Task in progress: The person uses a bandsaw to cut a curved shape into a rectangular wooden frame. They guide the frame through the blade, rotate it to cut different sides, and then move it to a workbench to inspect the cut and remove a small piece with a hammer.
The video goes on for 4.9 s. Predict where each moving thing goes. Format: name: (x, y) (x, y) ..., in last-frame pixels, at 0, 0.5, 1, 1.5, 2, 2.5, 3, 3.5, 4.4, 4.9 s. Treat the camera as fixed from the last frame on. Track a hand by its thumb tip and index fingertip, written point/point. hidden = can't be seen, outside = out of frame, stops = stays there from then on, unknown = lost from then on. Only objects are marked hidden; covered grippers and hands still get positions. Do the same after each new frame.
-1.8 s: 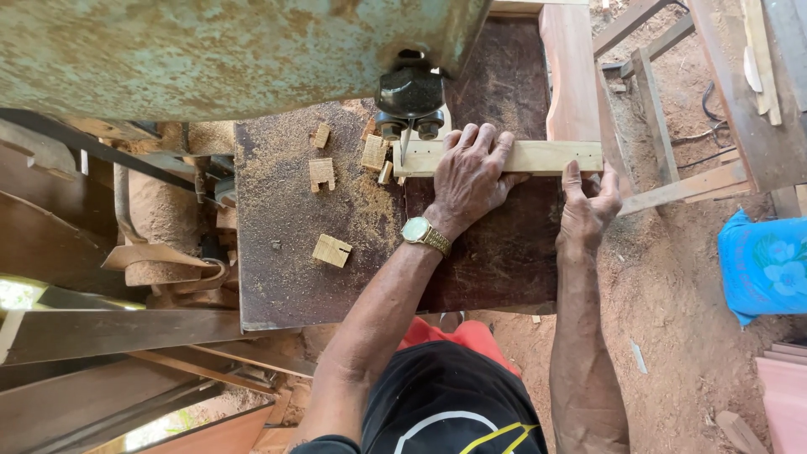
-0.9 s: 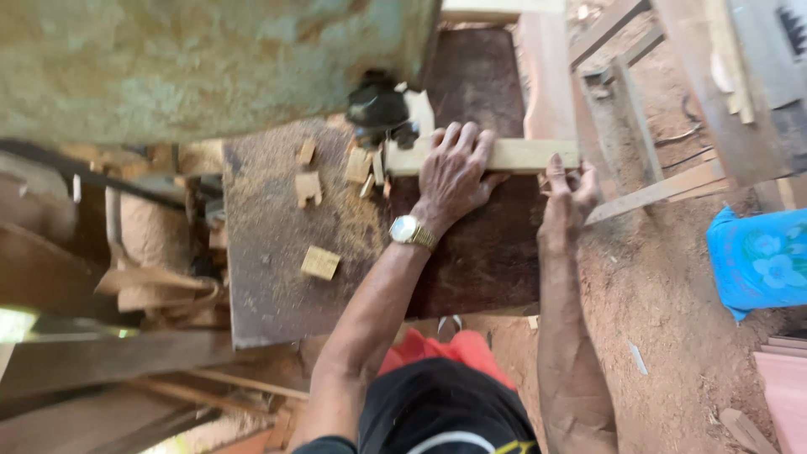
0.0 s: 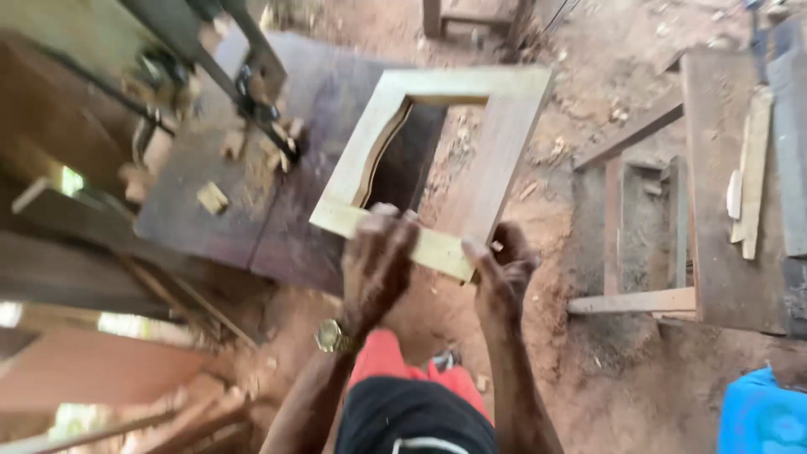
square wooden frame with curved inner edges: (435, 170) (533, 31) outside outside outside outside outside outside outside outside
left hand: (412, 253)/(412, 218) (520, 128)/(491, 120) (609, 52)/(596, 36) outside outside outside outside outside outside outside
right hand: (465, 256)/(476, 243) (653, 45)/(687, 38) (749, 26)/(768, 20) outside outside outside outside outside outside outside

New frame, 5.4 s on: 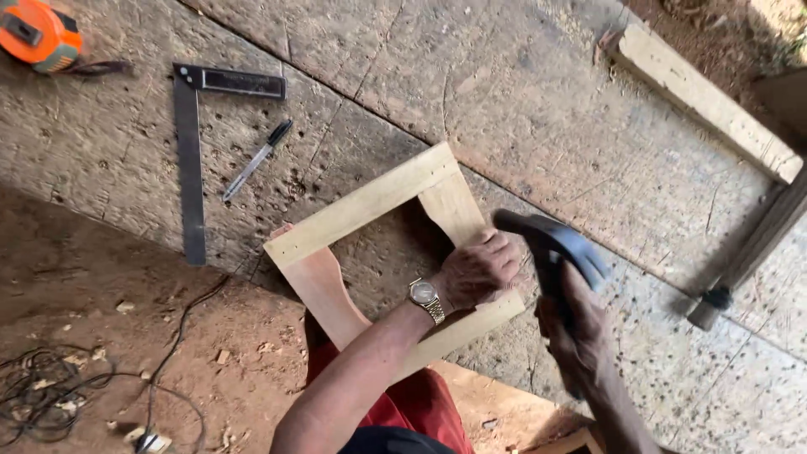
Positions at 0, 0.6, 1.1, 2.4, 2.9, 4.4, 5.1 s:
square wooden frame with curved inner edges: (395, 259) (390, 258) (388, 258) (364, 300) (24, 203) hidden hidden
claw hammer: (555, 271) (493, 226) (494, 232) (585, 310) (585, 310) hidden hidden
left hand: (525, 285)/(505, 257) (511, 275)/(504, 277) (514, 271)/(508, 268) (263, 328)/(240, 269) outside unknown
right hand: (552, 301)/(574, 254) (527, 252)/(511, 240) (524, 250)/(509, 241) (392, 362)/(414, 352) (230, 319)/(269, 293) unknown

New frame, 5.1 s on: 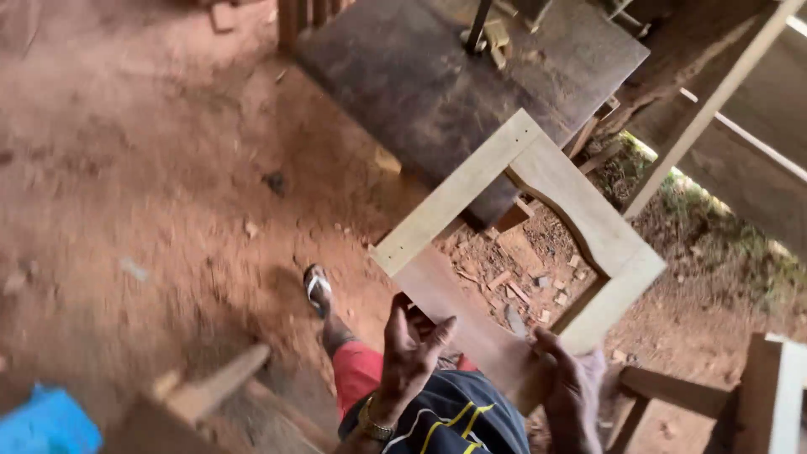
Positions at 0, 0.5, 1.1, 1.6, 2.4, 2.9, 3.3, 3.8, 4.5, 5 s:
square wooden frame with curved inner edges: (520, 259) (446, 183) (430, 167) (377, 175) (347, 140) (346, 132) (345, 136) (342, 140) (341, 136) (343, 134)
pale notched wood offcut: hidden hidden (508, 17) (508, 17) (518, 30) outside (525, 30) (521, 31) (518, 62) outside
thin small wood offcut: hidden hidden (492, 19) (492, 19) (492, 19) (467, 4) stops
left hand: (450, 320)/(429, 290) (349, 125)/(343, 125) outside outside (498, 31)/(522, 31) outside (525, 29)/(535, 34) (517, 26)/(528, 36) (537, 45)/(537, 61) outside
right hand: (543, 333)/(561, 324) (433, 231)/(447, 247) (384, 204)/(428, 233) (287, 173)/(305, 210) (263, 108)/(259, 142) (270, 95)/(264, 133) (270, 102)/(264, 137) (266, 104)/(257, 141) (267, 101)/(258, 138) (265, 99)/(257, 134)

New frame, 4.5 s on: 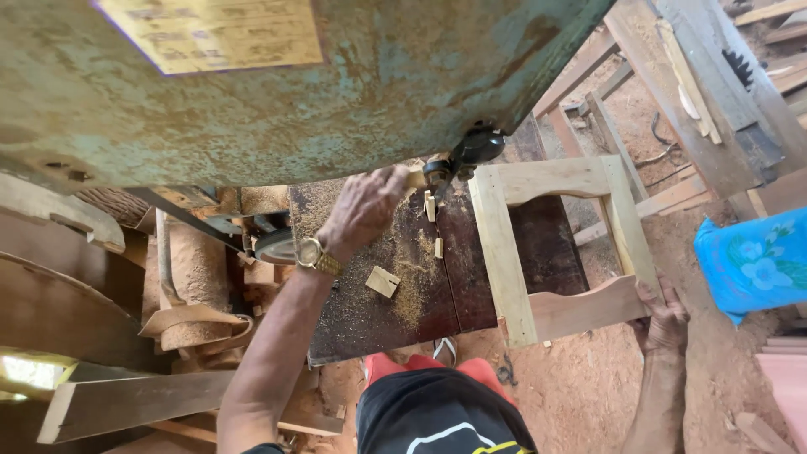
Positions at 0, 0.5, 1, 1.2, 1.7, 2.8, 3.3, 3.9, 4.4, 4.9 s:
square wooden frame with curved inner edges: (564, 248) (561, 249) (566, 248) (572, 249) (574, 254) (546, 199) (524, 174) (516, 167) (514, 160) (512, 157)
pale notched wood offcut: (415, 179) (414, 236) (424, 240) (470, 290) hidden hidden hidden hidden hidden hidden
thin small wood offcut: (438, 247) (438, 247) (438, 247) (482, 300) hidden hidden hidden hidden hidden hidden
left hand: (380, 187)/(385, 178) (409, 242)/(406, 242) (422, 253)/(410, 235) (449, 312)/(454, 285) (412, 351)/(419, 331) (572, 281)/(552, 237) (555, 253)/(540, 208) (555, 236)/(529, 198) (553, 231)/(530, 193) (552, 226)/(527, 189)
right hand: (640, 285)/(651, 266) (642, 287)/(651, 270) (647, 287)/(656, 270) (659, 282)/(666, 264) (666, 289)/(673, 273) (620, 258)/(637, 253) (600, 229)/(609, 220) (595, 220)/(606, 217) (595, 216)/(602, 212) (595, 211)/(601, 210)

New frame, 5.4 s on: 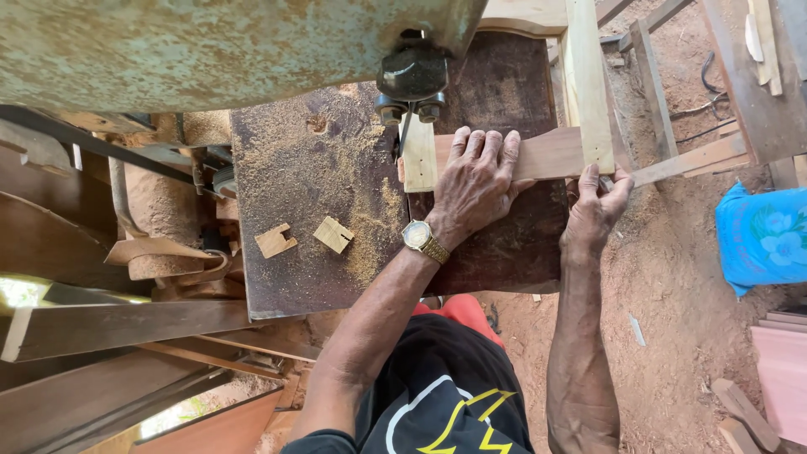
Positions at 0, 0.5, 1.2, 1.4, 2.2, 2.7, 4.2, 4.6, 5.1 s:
square wooden frame with curved inner edges: (502, 87) (502, 86) (502, 84) (503, 83) (503, 82) (501, 79) (499, 70) (498, 67) (497, 63)
left hand: (533, 181)/(510, 130) (533, 179)/(510, 129) (533, 176)/(510, 126) (534, 176)/(510, 126) (534, 175)/(509, 125) (534, 173)/(509, 124) (533, 159)/(507, 113) stops
right hand: (593, 164)/(603, 162) (594, 164)/(601, 165) (592, 162)/(601, 163) (592, 162)/(600, 162) (592, 161)/(600, 162) (593, 158)/(601, 158) (590, 147)/(600, 148) stops

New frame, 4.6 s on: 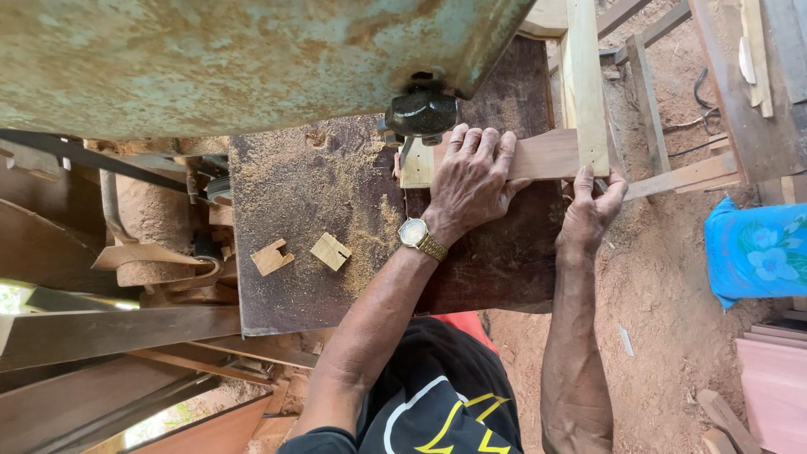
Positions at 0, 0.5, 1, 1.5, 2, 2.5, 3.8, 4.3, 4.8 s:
square wooden frame with curved inner edges: (499, 87) (499, 82) (533, 102) (527, 114) (512, 155) (536, 112) outside stops
left hand: (532, 179)/(505, 131) (530, 177)/(505, 128) (542, 186)/(541, 145) (573, 214)/(555, 167) (622, 253)/(604, 196) (651, 176)/(635, 127) unknown
right hand: (589, 166)/(598, 165) (589, 163)/(598, 163) (622, 177)/(641, 174) (647, 214)/(616, 188) (626, 238)/(607, 200) (638, 173)/(626, 168) outside outside outside

